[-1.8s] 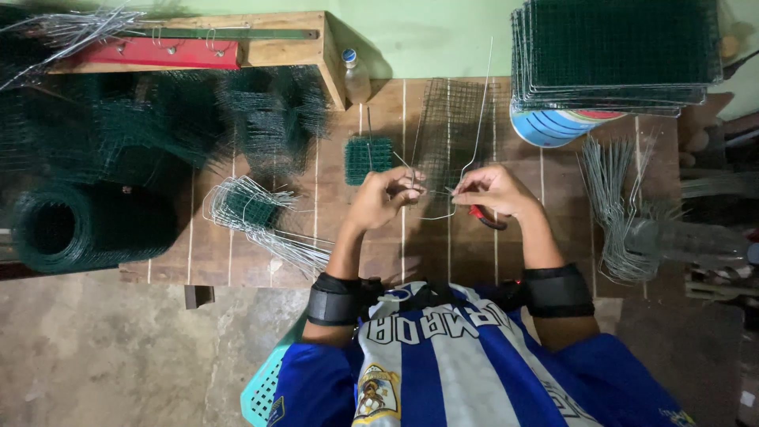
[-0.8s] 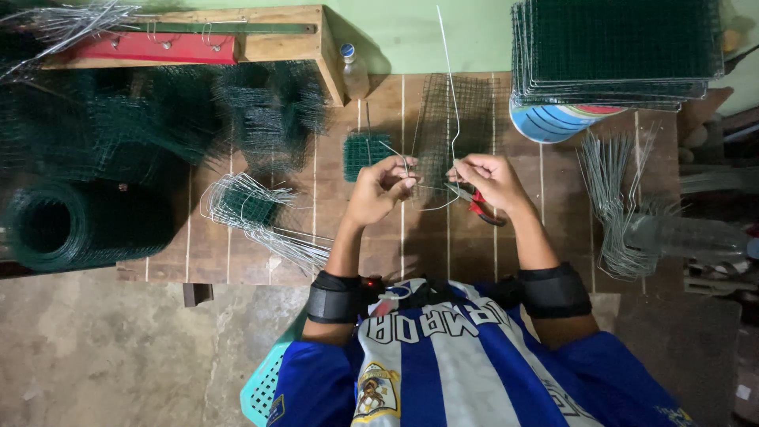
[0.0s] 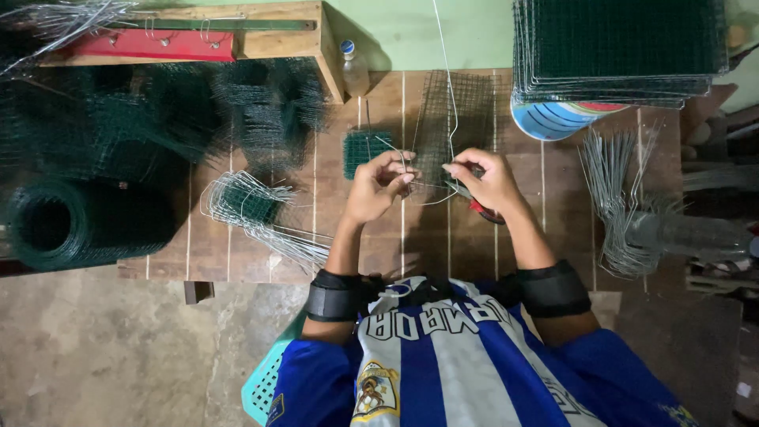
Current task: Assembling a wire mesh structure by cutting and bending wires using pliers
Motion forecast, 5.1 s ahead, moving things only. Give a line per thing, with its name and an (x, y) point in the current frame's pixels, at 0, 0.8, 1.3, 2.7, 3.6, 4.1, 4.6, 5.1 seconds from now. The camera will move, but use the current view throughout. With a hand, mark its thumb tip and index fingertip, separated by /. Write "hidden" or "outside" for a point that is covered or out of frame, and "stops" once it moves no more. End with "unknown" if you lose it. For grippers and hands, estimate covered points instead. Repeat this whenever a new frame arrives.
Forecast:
bent U-shaped wire frame with small mesh piece: (433, 177) (431, 167) (431, 166) (428, 157) stops
left hand: (410, 177)/(412, 157) (413, 178)/(413, 164) (412, 177)/(412, 164) (398, 158)/(394, 158) stops

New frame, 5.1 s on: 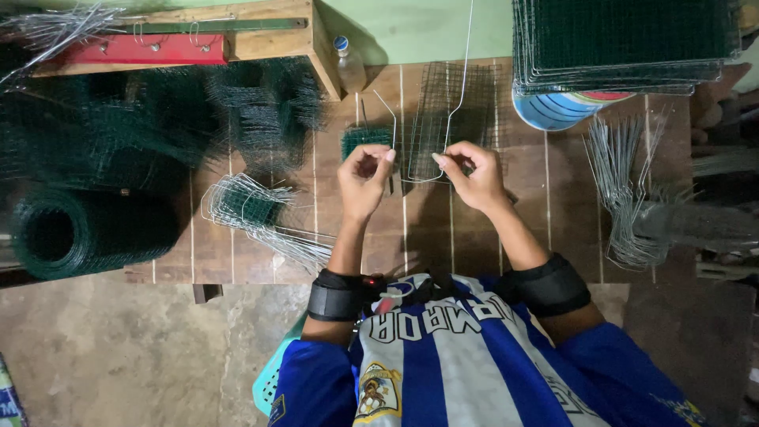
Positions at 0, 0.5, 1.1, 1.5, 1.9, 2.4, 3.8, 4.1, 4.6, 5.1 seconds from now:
right hand: (437, 159)/(441, 161) (437, 159)/(444, 162) (436, 160)/(444, 163) (432, 162)/(442, 166) (431, 164)/(441, 168) (431, 164)/(440, 168) (432, 172)/(438, 176) stops

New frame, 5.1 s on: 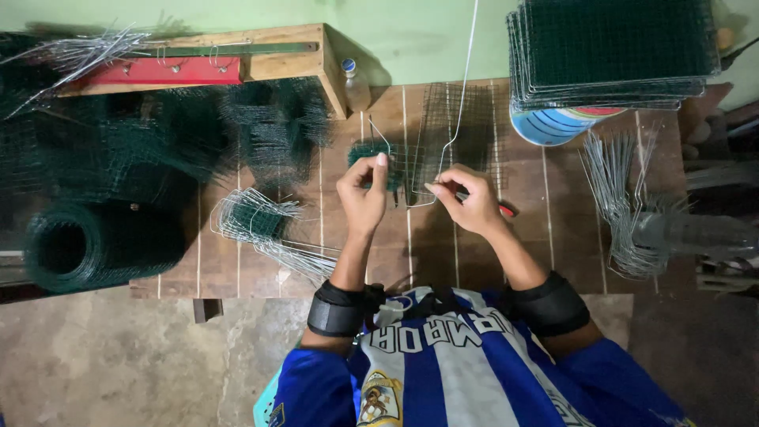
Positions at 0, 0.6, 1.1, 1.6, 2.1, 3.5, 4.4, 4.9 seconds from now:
bent U-shaped wire frame with small mesh piece: (419, 174) (414, 174) (410, 176) (409, 179) (409, 176) (419, 179) (428, 183) (433, 186)
left hand: (382, 158)/(386, 165) (386, 158)/(384, 161) (383, 161)/(380, 152) (377, 164)/(379, 163) (382, 157)/(380, 162) (391, 163)/(391, 164) (411, 175)/(408, 168) (418, 180)/(415, 173)
right hand: (432, 188)/(439, 188) (427, 188)/(436, 188) (423, 193)/(431, 191) (424, 190)/(431, 189) (422, 192)/(429, 190) (444, 168)/(443, 159) (450, 160)/(442, 164) (442, 169)/(444, 172)

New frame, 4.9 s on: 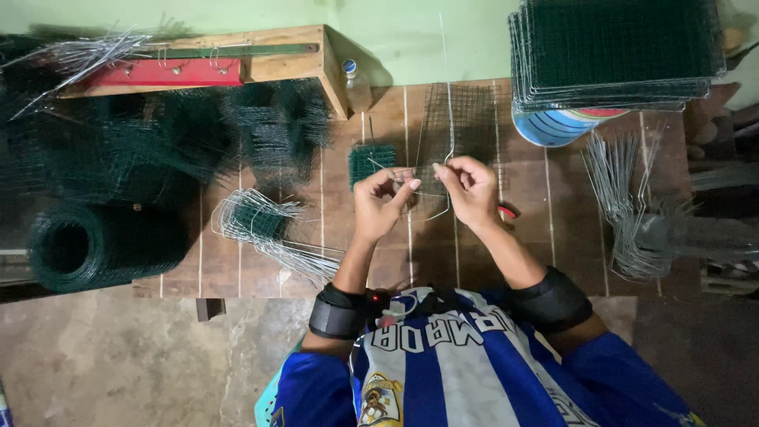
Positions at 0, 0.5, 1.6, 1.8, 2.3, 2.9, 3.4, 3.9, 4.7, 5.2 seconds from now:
bent U-shaped wire frame with small mesh piece: (429, 187) (431, 188) (426, 186) (427, 186) (429, 188) (428, 188) (429, 195) (427, 199) (428, 205) (429, 206)
left hand: (415, 182)/(411, 175) (417, 182)/(413, 173) (406, 175)/(400, 168) (409, 176)/(402, 168) (412, 180)/(406, 170) (412, 182)/(406, 172) (410, 175)/(414, 179) (406, 170)/(411, 173) (413, 176)/(420, 181) (424, 180)/(433, 187)
right hand: (439, 170)/(441, 173) (442, 168)/(441, 167) (443, 164)/(437, 165) (445, 164)/(435, 170) (439, 170)/(437, 172) (435, 173)/(436, 175) (450, 156)/(443, 161) (448, 172)/(450, 167) (448, 187)/(454, 177) (443, 191)/(454, 181)

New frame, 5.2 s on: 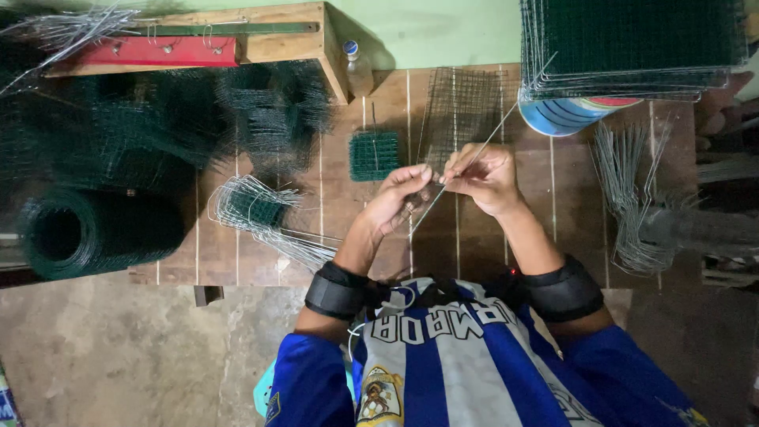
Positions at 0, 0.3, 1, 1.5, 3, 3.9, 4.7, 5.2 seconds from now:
bent U-shaped wire frame with small mesh piece: (432, 199) (427, 195) (427, 195) (427, 195) (430, 181) (435, 180) (433, 170) (431, 166)
left hand: (427, 172)/(436, 179) (429, 177)/(438, 183) (427, 176)/(437, 182) (428, 178)/(438, 185) (408, 177)/(402, 175) (410, 169)/(410, 176) (405, 172)/(410, 173) (404, 168)/(403, 172)
right hand: (446, 184)/(457, 174) (444, 181)/(453, 173) (440, 177)/(443, 174) (438, 182)/(442, 181) (443, 161)/(446, 163) (446, 153)/(454, 162) (449, 158)/(454, 168) (441, 174)/(445, 179)

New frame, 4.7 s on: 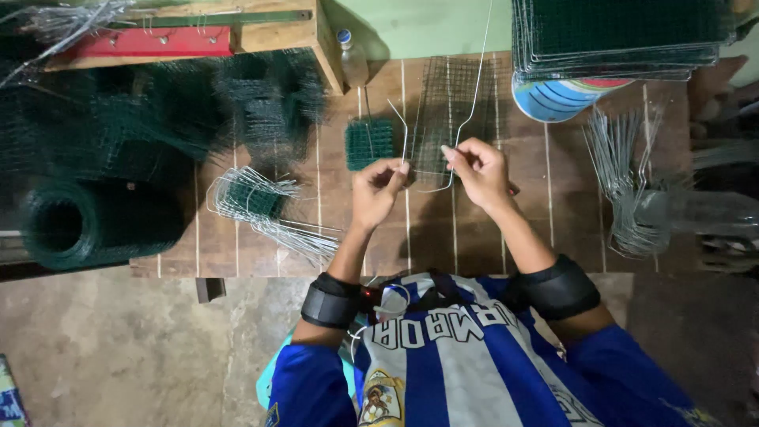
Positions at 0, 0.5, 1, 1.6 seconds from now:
right hand: (447, 152)/(453, 162) (440, 168)/(444, 173) stops

